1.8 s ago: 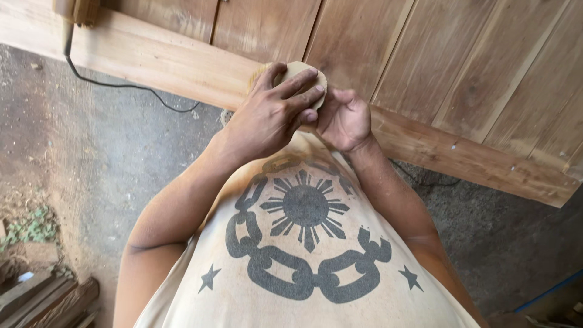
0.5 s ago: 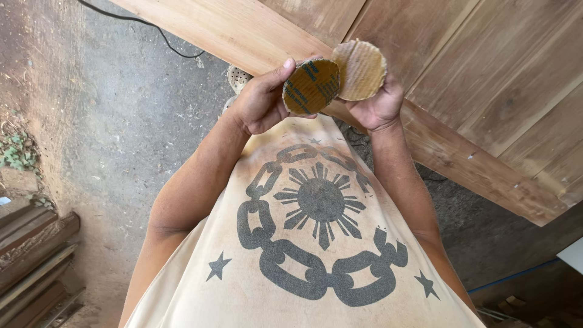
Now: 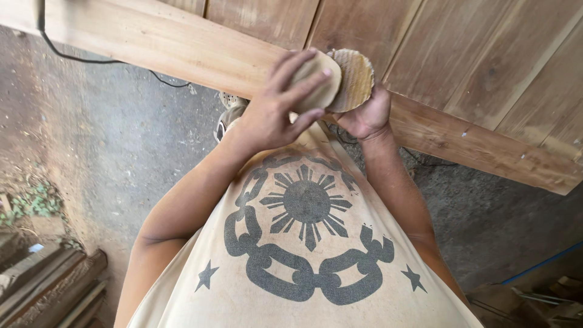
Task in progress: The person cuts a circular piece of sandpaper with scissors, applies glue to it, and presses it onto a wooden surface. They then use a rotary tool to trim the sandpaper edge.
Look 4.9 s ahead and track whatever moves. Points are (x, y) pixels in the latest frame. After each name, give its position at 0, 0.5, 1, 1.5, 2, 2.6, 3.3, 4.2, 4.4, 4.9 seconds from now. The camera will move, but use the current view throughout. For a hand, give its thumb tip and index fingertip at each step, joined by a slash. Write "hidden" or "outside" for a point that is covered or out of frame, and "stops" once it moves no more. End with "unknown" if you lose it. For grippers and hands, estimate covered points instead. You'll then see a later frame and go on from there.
round sandpaper disc with printed back: (315, 82) (371, 97) (360, 158) (416, 262) (451, 282) (528, 296) outside outside outside outside
round ribbed sanding backing pad: (349, 80) (382, 103) (388, 179) (419, 270) (485, 311) (547, 309) outside outside outside outside
left hand: (321, 114)/(325, 73) (362, 125)/(378, 100) (356, 158)/(369, 147) (394, 262)/(414, 275) (454, 283)/(455, 282) (519, 289)/(530, 301) outside outside outside outside
right hand: (371, 69)/(337, 59) (382, 106)/(377, 77) (362, 178)/(397, 164) (414, 266)/(419, 250) (464, 297)/(482, 307) (543, 314)/(537, 295) outside outside outside outside

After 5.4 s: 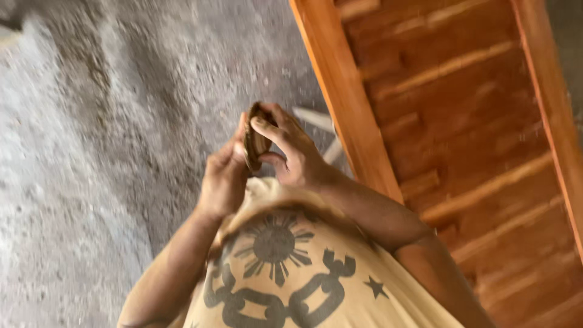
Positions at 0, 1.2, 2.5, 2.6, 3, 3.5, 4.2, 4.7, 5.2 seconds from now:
round sandpaper disc with printed back: (249, 138) outside outside outside outside outside hidden hidden outside
round ribbed sanding backing pad: (259, 137) outside outside stops
left hand: (243, 144)/(245, 117) outside outside outside outside outside outside outside outside
right hand: (259, 153)/(261, 118) outside (437, 3)/(436, 15) outside outside unknown

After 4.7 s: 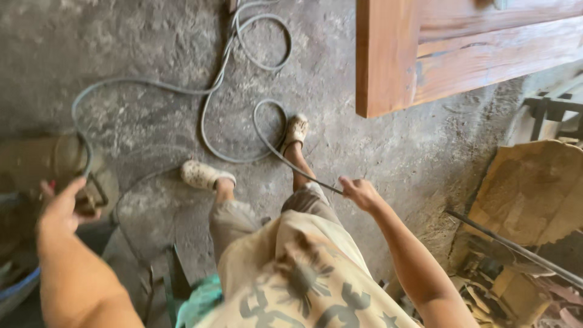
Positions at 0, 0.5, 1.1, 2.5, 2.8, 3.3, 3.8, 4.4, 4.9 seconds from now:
round sandpaper disc with printed back: hidden (256, 47) outside outside outside outside outside outside outside
metal air nozzle on gray hose: (352, 190) (506, 128) (555, 35) (545, 20) (534, 18) outside (535, 4) (538, 10) (532, 12)
left hand: (88, 175)/(48, 174) (260, 38)/(250, 13) outside outside outside outside outside outside outside
right hand: (345, 178)/(348, 193) (484, 134)/(472, 128) (512, 50)/(508, 38) (507, 35)/(496, 26) (497, 35)/(488, 26) (504, 17)/(500, 4) (494, 24)/(490, 20) (498, 26)/(491, 28) (494, 29)/(486, 29)

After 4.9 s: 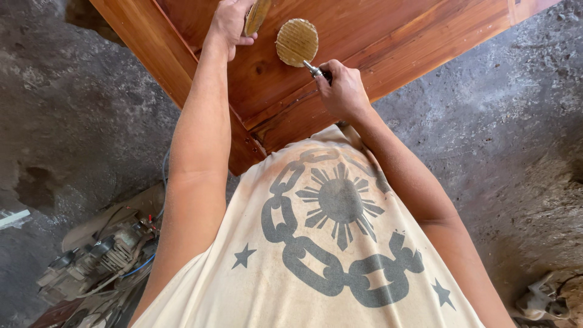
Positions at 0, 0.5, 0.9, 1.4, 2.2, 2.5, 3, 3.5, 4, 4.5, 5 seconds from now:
round sandpaper disc with printed back: (257, 15) (254, 22) (239, 26) (252, 25) (256, 27) (254, 31) (246, 32) (252, 34) (252, 35) (251, 39) (262, 39)
metal air nozzle on gray hose: (315, 71) (314, 73) (304, 75) (320, 69) (303, 73) (301, 71) (302, 68) (298, 70) (292, 61) (290, 53) (325, 58)
left hand: outside/(256, 4) outside/(255, 14) (223, 5)/(253, 9) (236, 6)/(262, 7) (239, 3)/(267, 10) (238, 8)/(262, 11) (227, 11)/(249, 8) (237, 14)/(258, 9) (235, 12)/(258, 7) (237, 18)/(258, 9) (257, 16)/(270, 13)
right hand: (319, 76)/(323, 71) (318, 78)/(320, 73) (309, 81)/(310, 74) (322, 76)/(326, 71) (307, 79)/(306, 71) (304, 75)/(303, 70) (305, 73)/(309, 66) (306, 78)/(302, 61) (299, 69)/(298, 47) (298, 60)/(296, 46) (329, 65)/(329, 57)

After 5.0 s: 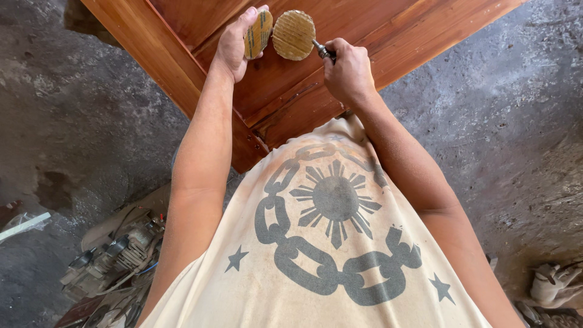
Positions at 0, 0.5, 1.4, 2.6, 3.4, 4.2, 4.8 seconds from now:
metal air nozzle on gray hose: (323, 51) (314, 63) (310, 62) (294, 54) (284, 63) (281, 57) (317, 56)
left hand: (251, 12)/(265, 7) (248, 12)/(265, 17) (247, 8)/(264, 18) (239, 13)/(264, 20) (236, 11)/(262, 15) (225, 11)/(258, 11) (238, 8)/(262, 16)
right hand: (327, 58)/(327, 50) (319, 69)/(314, 61) (315, 68)/(310, 61) (302, 61)/(299, 45) (293, 67)/(286, 54) (289, 63)/(283, 47) (324, 61)/(320, 51)

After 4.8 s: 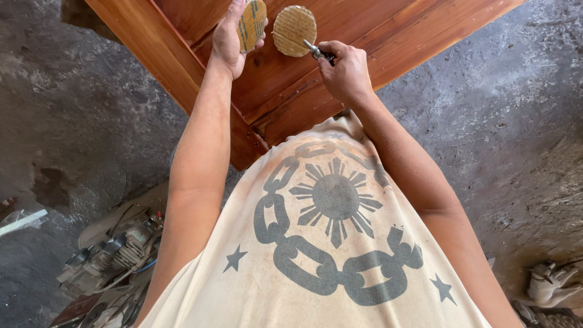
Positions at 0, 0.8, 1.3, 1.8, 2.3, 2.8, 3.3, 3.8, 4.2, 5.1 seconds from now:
round sandpaper disc with printed back: (252, 25) (253, 23) (247, 26) (252, 30) (250, 30) (253, 30) (253, 33) (263, 37) (261, 34) (255, 30)
metal air nozzle on gray hose: (316, 52) (311, 56) (299, 53) (291, 38) (306, 43) (307, 53) (295, 50) (293, 46) (301, 45) (304, 53)
left hand: (236, 1)/(261, 10) outside/(254, 2) (229, 0)/(251, 3) (237, 7)/(258, 6) (237, 7)/(257, 4) (241, 9)/(258, 3) (239, 11)/(259, 3) (253, 16)/(272, 10) (249, 13)/(269, 5) (240, 12)/(257, 8)
right hand: (323, 56)/(320, 47) (318, 62)/(313, 50) (306, 58)/(302, 42) (298, 46)/(294, 28) (312, 47)/(308, 36) (315, 58)/(311, 47) (304, 56)/(299, 41) (303, 53)/(298, 38) (311, 50)/(307, 37) (305, 59)/(303, 48)

